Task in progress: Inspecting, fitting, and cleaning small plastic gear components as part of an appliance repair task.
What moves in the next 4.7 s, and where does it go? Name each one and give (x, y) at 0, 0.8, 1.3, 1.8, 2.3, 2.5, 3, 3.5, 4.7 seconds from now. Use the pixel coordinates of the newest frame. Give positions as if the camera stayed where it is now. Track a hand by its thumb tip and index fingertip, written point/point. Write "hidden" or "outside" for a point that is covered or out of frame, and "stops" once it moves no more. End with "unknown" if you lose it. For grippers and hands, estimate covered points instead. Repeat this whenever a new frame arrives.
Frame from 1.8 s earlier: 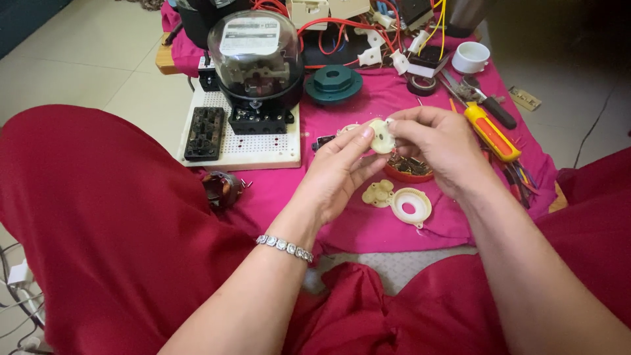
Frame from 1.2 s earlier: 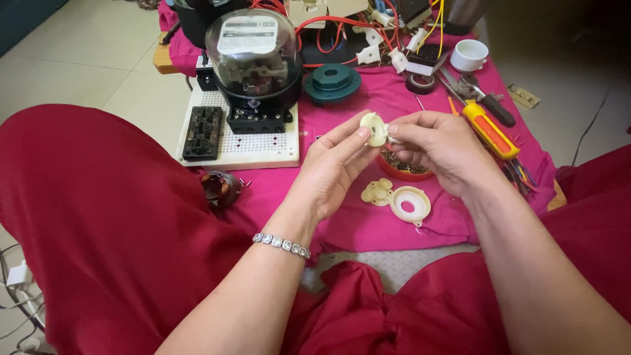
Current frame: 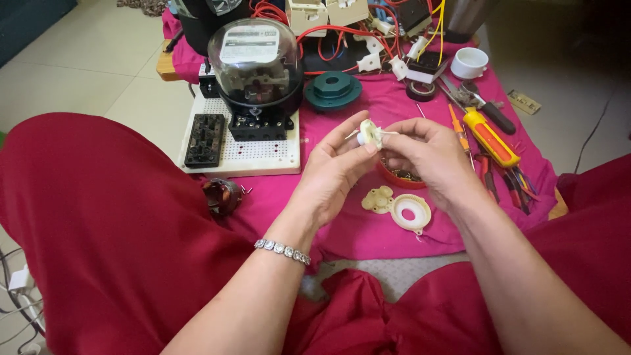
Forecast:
cream plastic disc with white stem: (370, 133) (374, 143) (377, 145) (377, 146) (372, 135) (369, 133) (370, 134) stops
left hand: (380, 147)/(365, 110) (371, 138)/(366, 118) (371, 135)/(375, 126) (368, 131)/(380, 138) (369, 130)/(367, 116) (365, 126)/(363, 112) (361, 126)/(366, 120) (363, 130)/(368, 126) (363, 129)/(369, 125)

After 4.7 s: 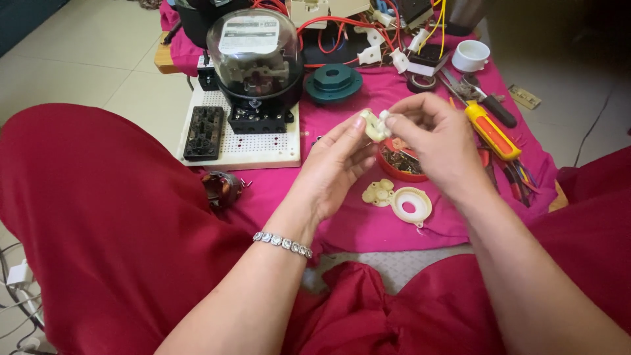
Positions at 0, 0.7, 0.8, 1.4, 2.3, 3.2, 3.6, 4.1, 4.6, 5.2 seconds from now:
cream plastic disc with white stem: (374, 126) (368, 121) (372, 124) (373, 127) (375, 129) (362, 161) (352, 162) stops
crumpled white tissue: (385, 119) (393, 114) (390, 120) (380, 124) (384, 126) (388, 118) (368, 129) (370, 128) (377, 126) (374, 131)
left hand: (363, 119)/(369, 115) (356, 114)/(363, 113) (362, 117)/(370, 115) (362, 118)/(367, 113) (369, 123)/(368, 112) (373, 120)/(376, 129) (369, 129)/(365, 136) (364, 125)/(363, 137) (360, 118)/(359, 135) (359, 131)/(366, 137)
right hand: (390, 122)/(391, 112) (403, 114)/(395, 107) (400, 116)/(391, 113) (389, 128)/(384, 115) (390, 126)/(394, 114) (397, 117)/(397, 106) (377, 128)/(376, 125) (376, 127)/(379, 123) (390, 118)/(391, 116) (387, 121)/(387, 121)

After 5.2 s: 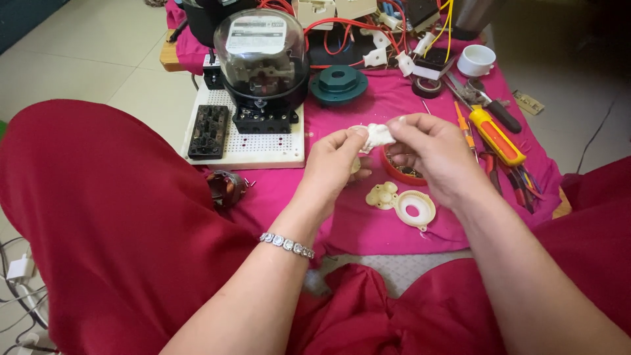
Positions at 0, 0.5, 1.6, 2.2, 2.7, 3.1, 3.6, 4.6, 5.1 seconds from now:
cream plastic disc with white stem: (355, 165) (355, 166) (353, 165) (351, 166) (351, 164) hidden hidden (351, 157) (362, 146)
left hand: (363, 134)/(370, 141) (376, 137)/(371, 140) (372, 126)/(370, 136) (367, 131)/(365, 138) (365, 128)/(366, 135) (372, 130)/(370, 134) (361, 128)/(360, 134) (350, 136)/(355, 123) (354, 122)/(354, 111)
right hand: (391, 125)/(391, 126) (389, 134)/(392, 116) (377, 137)/(379, 137) (377, 144)/(372, 127) (380, 141)/(378, 132) (382, 131)/(382, 129) (368, 149)/(375, 144) (380, 134)/(383, 122) (375, 144)/(373, 131)

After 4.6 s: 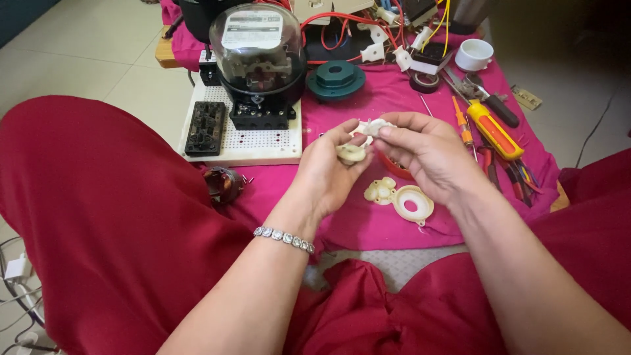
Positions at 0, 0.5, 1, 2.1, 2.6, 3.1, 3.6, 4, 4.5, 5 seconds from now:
cream plastic disc with white stem: (351, 153) (362, 142) (351, 132) (365, 135) (367, 134) (370, 136) (375, 141) (379, 141) (370, 136) (367, 134)
crumpled white tissue: (374, 128) (377, 130) (354, 136) (370, 132) (374, 128) (375, 129) (377, 120) (379, 118) (373, 127) (374, 131)
left hand: (349, 132)/(354, 119) (354, 118)/(353, 107) (340, 114)/(344, 101) (355, 113)/(365, 102) (355, 114)/(367, 100) (360, 116)/(371, 102) (364, 121)/(377, 109) (364, 119)/(379, 110) (360, 115)/(369, 99) (354, 113)/(361, 95)
right hand: (380, 130)/(382, 117) (375, 140)/(373, 126) (359, 144)/(356, 129) (371, 133)/(379, 116) (379, 133)/(389, 112) (378, 133)/(388, 113) (380, 119)/(396, 103) (383, 115)/(389, 106) (381, 127)/(381, 118) (382, 132)/(379, 123)

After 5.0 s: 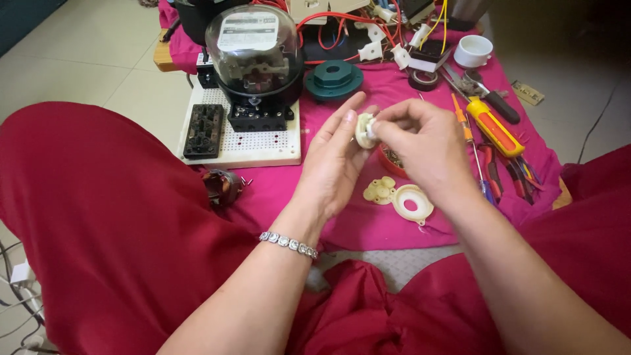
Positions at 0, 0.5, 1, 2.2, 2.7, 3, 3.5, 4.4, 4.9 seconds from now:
cream plastic disc with white stem: (365, 131) (368, 131) (367, 130) (366, 131) (365, 132) (362, 130) (361, 131) (353, 127) (349, 123)
crumpled white tissue: (372, 128) (378, 124) (389, 117) (384, 129) (369, 129) (366, 131) (369, 126) (358, 144) (387, 118)
left hand: (351, 110)/(358, 93) (355, 113)/(367, 102) (351, 111)/(367, 102) (355, 113)/(364, 101) (354, 114)/(366, 102) (350, 113)/(361, 101) (345, 112)/(361, 103) (330, 113)/(347, 101) (324, 111)/(342, 98)
right hand: (381, 129)/(377, 120) (385, 124)/(386, 113) (394, 121)/(396, 110) (384, 126)/(391, 120) (372, 131)/(376, 118) (369, 138)/(371, 127) (377, 137)/(377, 126) (367, 146)/(367, 135) (388, 115)/(392, 107)

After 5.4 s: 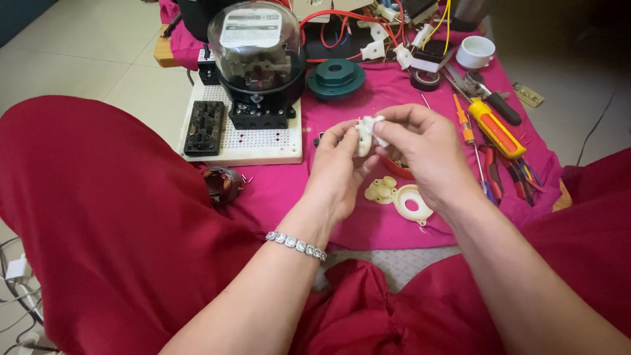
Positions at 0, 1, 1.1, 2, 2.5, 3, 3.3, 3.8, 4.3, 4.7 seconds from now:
cream plastic disc with white stem: (363, 140) (360, 152) (357, 155) (369, 144) (373, 142) (376, 134) stops
crumpled white tissue: (374, 127) (363, 146) (356, 141) (382, 149) (382, 129) (395, 140) (393, 119) (398, 147) (396, 136) (391, 124)
left hand: (351, 128)/(354, 121) (346, 121)/(369, 128) (343, 123)/(363, 131) (362, 118)/(373, 140) (364, 126)/(374, 142) (369, 119)/(381, 133) (372, 126)/(380, 126) (367, 121)/(371, 115) (368, 122)/(370, 112) (369, 120)/(369, 111)
right hand: (376, 127)/(378, 117) (367, 141)/(365, 132) (360, 146)/(358, 138) (375, 140)/(378, 130) (381, 139)/(380, 124) (393, 130)/(396, 128) (395, 122)/(398, 116) (390, 129)/(388, 126) (392, 131)/(387, 121) (393, 135)/(390, 115)

